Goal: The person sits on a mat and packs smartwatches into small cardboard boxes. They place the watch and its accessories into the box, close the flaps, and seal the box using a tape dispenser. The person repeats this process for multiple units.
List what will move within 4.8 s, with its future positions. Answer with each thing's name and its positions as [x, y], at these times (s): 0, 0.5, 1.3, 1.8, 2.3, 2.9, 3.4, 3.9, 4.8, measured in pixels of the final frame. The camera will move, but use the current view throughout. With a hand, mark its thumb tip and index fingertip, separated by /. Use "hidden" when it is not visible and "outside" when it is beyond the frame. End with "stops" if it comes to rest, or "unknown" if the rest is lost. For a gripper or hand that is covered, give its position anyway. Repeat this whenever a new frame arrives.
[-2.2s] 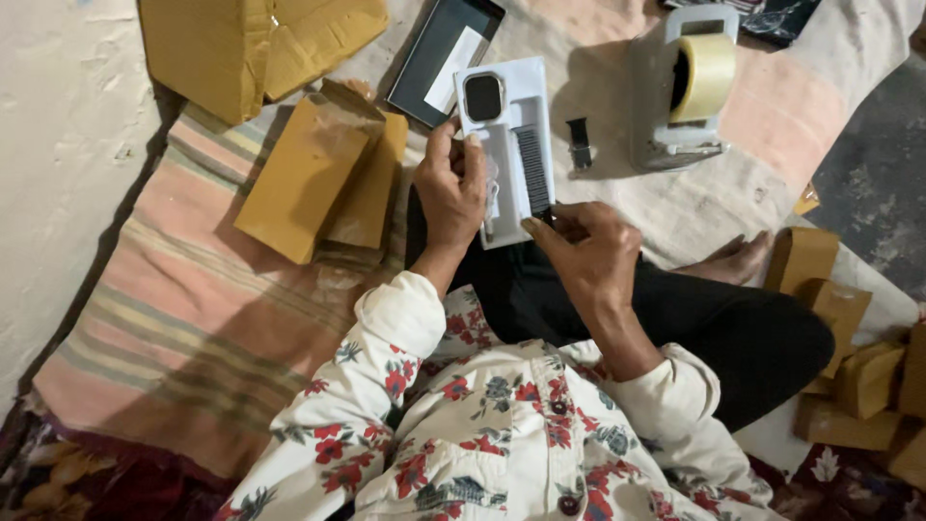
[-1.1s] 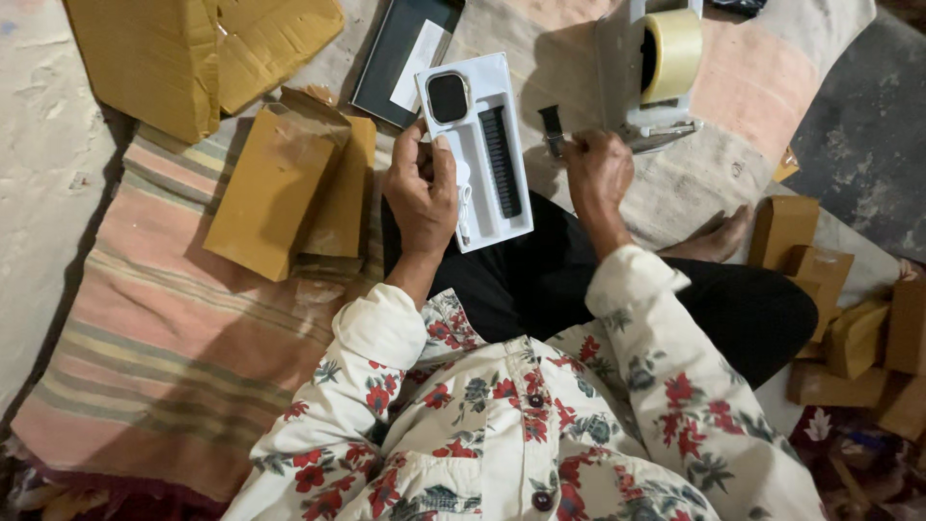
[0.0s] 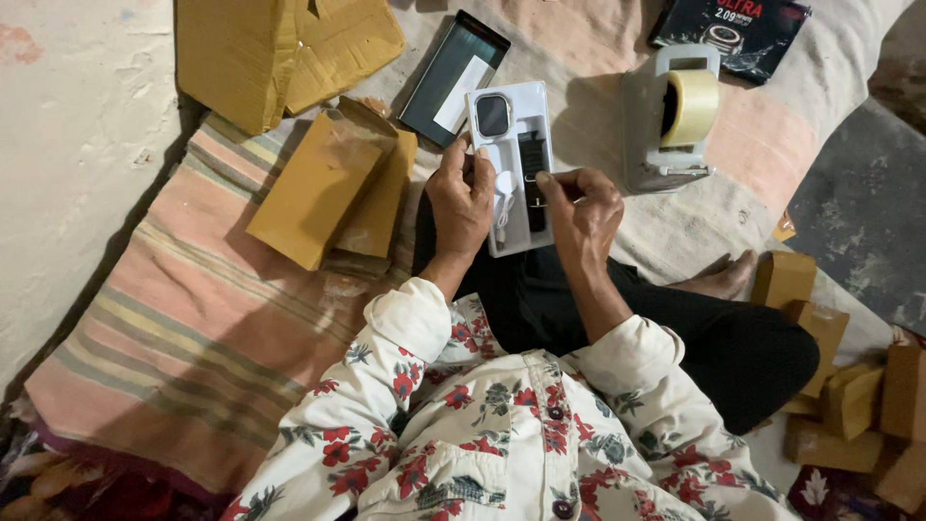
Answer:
white tray with smartwatch: [515, 168] [539, 187] [573, 168] [581, 171] [609, 166] [601, 163] [596, 163] [600, 167] [603, 175]
long black ribbed watch strap: [531, 156] [555, 172] [590, 162] [600, 165] [630, 165] hidden hidden hidden hidden
short black buckle strap: [534, 195] [555, 221] [588, 205] [598, 211] [616, 212] [597, 209] hidden hidden hidden
black ULTRA watch box lid: [454, 80] [454, 80] [454, 80] [455, 85] [504, 99] [505, 92] [505, 92] [505, 92] [490, 85]
white paper leaflet: [463, 93] [463, 93] [463, 93] [452, 78] [515, 112] [618, 168] [633, 160] [609, 186] [600, 192]
left hand: [484, 150]/[482, 138] [494, 161]/[487, 135] [445, 102]/[430, 90] [424, 98]/[419, 94] [511, 157]/[510, 142] [593, 176]/[584, 182] [618, 200]/[618, 181] [591, 203]/[585, 153] [503, 124]/[480, 45]
right hand: [545, 181]/[556, 185] [565, 204]/[562, 208] [599, 192]/[598, 192] [605, 199]/[602, 198] [628, 198]/[628, 195] [612, 197]/[610, 193] stops

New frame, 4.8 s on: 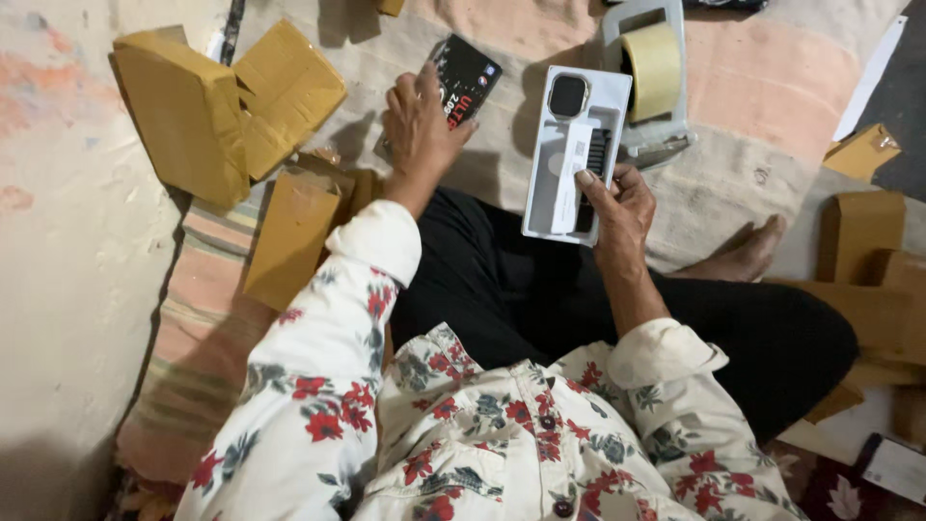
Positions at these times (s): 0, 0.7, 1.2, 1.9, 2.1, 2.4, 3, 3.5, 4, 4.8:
white tray with smartwatch: [576, 155] [587, 146] [580, 159] [622, 160] [603, 168] [624, 173] hidden hidden hidden hidden
black ULTRA watch box lid: [446, 98] [531, 118] [481, 146] [591, 134] [569, 142] [599, 152] [599, 161] [543, 180] [527, 123] [519, 101]
left hand: [472, 131]/[425, 64] [537, 148]/[529, 113] [481, 163]/[468, 130] [591, 178]/[567, 107] [562, 164]/[570, 117] [605, 204]/[578, 109] [573, 219]/[615, 97] [491, 194]/[526, 151] [481, 159]/[478, 109] [444, 94]/[427, 66]
right hand: [583, 177]/[596, 174] [599, 169]/[604, 167] [590, 181]/[602, 179] [596, 185]/[608, 182] [589, 189]/[604, 190] [592, 188]/[603, 188] [543, 252]/[559, 187] [596, 199]/[585, 190] [543, 136]/[543, 137] [519, 218]/[523, 217]

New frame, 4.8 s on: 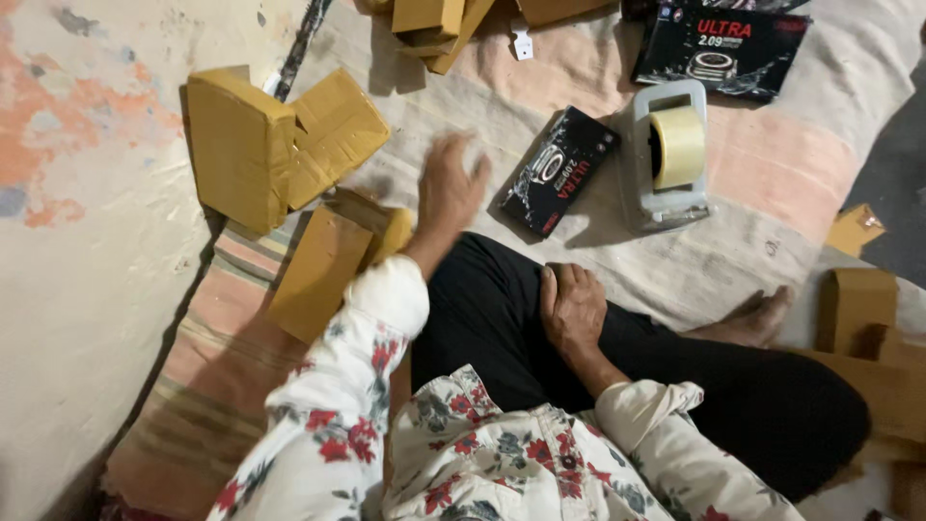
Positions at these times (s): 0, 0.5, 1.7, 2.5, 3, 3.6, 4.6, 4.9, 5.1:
black ULTRA watch box lid: [557, 172] [557, 172] [557, 172] [557, 172] [553, 147] [646, 171] [545, 234] [545, 230] hidden
small brown cardboard box: [427, 17] outside [522, 314] [535, 304] [543, 300] [545, 324] [531, 299] stops
left hand: [487, 151]/[472, 125] [466, 27]/outside [495, 263]/[471, 215] [493, 271]/[499, 235] [498, 275]/[496, 241] [504, 264]/[503, 238] [524, 248]/[486, 205] [528, 247]/[510, 219] [526, 246]/[510, 227]
right hand: [546, 271]/[549, 269] [551, 272]/[553, 262] [551, 297]/[565, 265] [618, 226]/[570, 230] [553, 155]/[555, 163] [641, 217]/[641, 189] [558, 262]/[562, 229] [555, 261]/[574, 234] [559, 258]/[571, 238]

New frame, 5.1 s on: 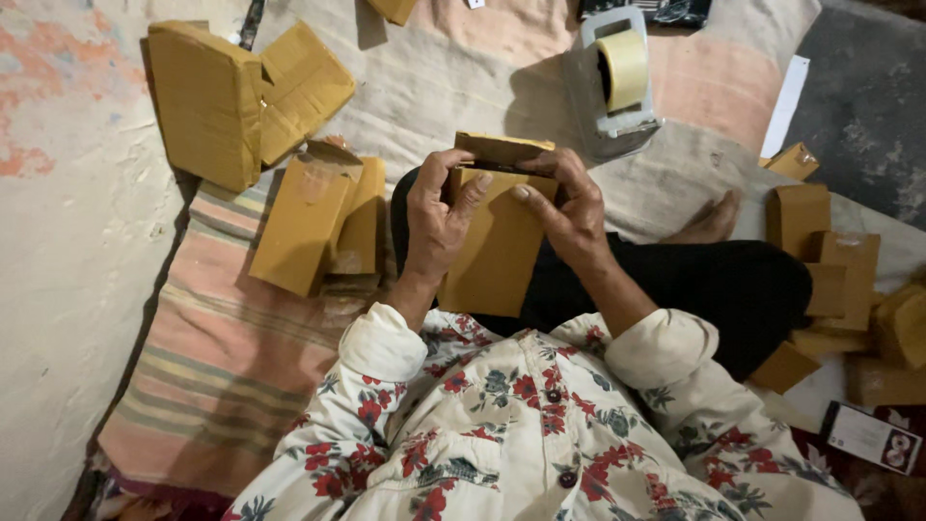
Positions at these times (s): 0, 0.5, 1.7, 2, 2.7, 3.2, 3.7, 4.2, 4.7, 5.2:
small brown cardboard box: [492, 236] [497, 244] [509, 252] [505, 251] [509, 252] [504, 256] [499, 262] [515, 263] [522, 255] [495, 257]
left hand: [487, 177]/[472, 162] [480, 169]/[466, 170] [500, 163]/[505, 153] [504, 171]/[506, 168] [517, 209]/[507, 182] [552, 238]/[489, 176] [526, 226]/[483, 168] [522, 238]/[463, 169] [558, 271]/[472, 183] [530, 265]/[477, 186]
right hand: [520, 195]/[530, 176] [546, 187]/[545, 178] [564, 179]/[552, 181] [555, 187]/[555, 180] [561, 181]/[540, 176] [549, 200]/[523, 192] [537, 205]/[523, 194] [515, 191]/[500, 175] [508, 197]/[488, 180] [508, 224]/[507, 188]

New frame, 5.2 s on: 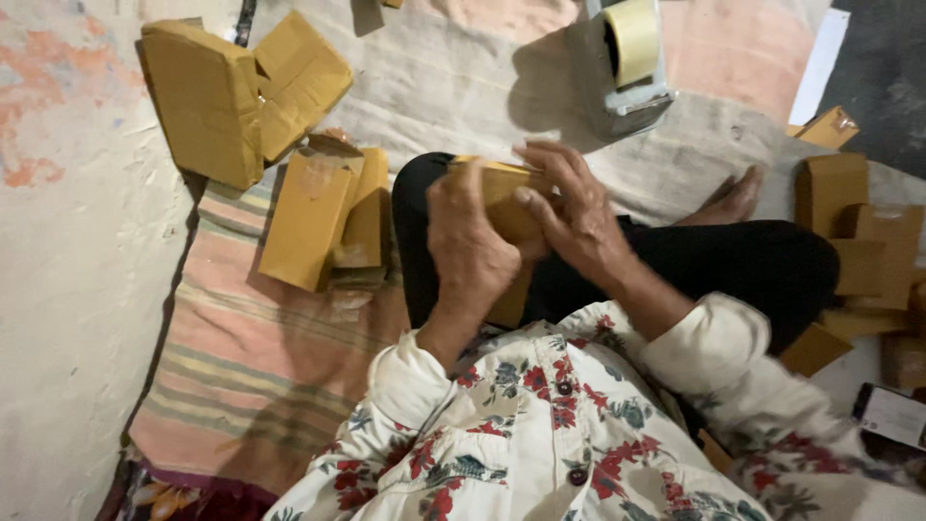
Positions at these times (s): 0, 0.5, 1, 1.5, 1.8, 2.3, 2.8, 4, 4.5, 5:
small brown cardboard box: [506, 232] [511, 239] [552, 208] [556, 214] [553, 224] [552, 222] [555, 221] [518, 170] [506, 169] [494, 156]
strip of clear tape: hidden hidden hidden [661, 91] [656, 101] [664, 140] [654, 160] [544, 170] [541, 168] [510, 156]
left hand: [544, 239]/[484, 156] [538, 189]/[525, 157] [604, 157]/[625, 107] [602, 160]/[621, 111] [590, 152]/[619, 116] [586, 160]/[616, 110] [586, 165]/[612, 117] [519, 185]/[469, 148] [508, 186]/[507, 163] [488, 186]/[513, 172]
right hand: [520, 196]/[519, 156] [566, 186]/[561, 166] [660, 102]/[658, 117] [681, 70]/[678, 89] [680, 77]/[671, 100] [675, 146]/[666, 168] [658, 164]/[655, 183] [555, 163]/[554, 186] [537, 167]/[546, 192] [521, 150]/[519, 177]

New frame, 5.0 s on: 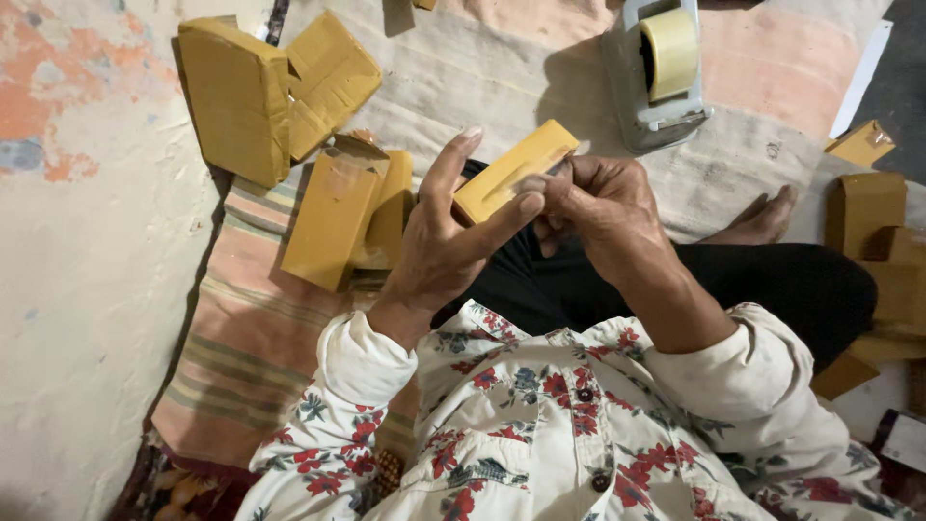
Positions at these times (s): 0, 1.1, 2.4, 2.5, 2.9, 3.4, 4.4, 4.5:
small brown cardboard box: [514, 182] [523, 192] [496, 208] [494, 215] [506, 134] [537, 77] [528, 100] [523, 95]
strip of clear tape: [530, 182] [518, 216] hidden hidden hidden hidden hidden hidden
left hand: [506, 209]/[534, 200] [547, 224]/[504, 149] [442, 172]/[409, 157] [445, 176]/[417, 167] [448, 97]/[423, 68] [514, 52]/[485, 55] [491, 65]/[476, 74] [495, 61]/[477, 69]
right hand: [541, 177]/[537, 203] [516, 219]/[536, 234] [563, 184]/[554, 195] [558, 185]/[557, 195] [587, 108]/[578, 119] [544, 77]/[584, 40] [569, 46]/[588, 50] [554, 50]/[579, 54]

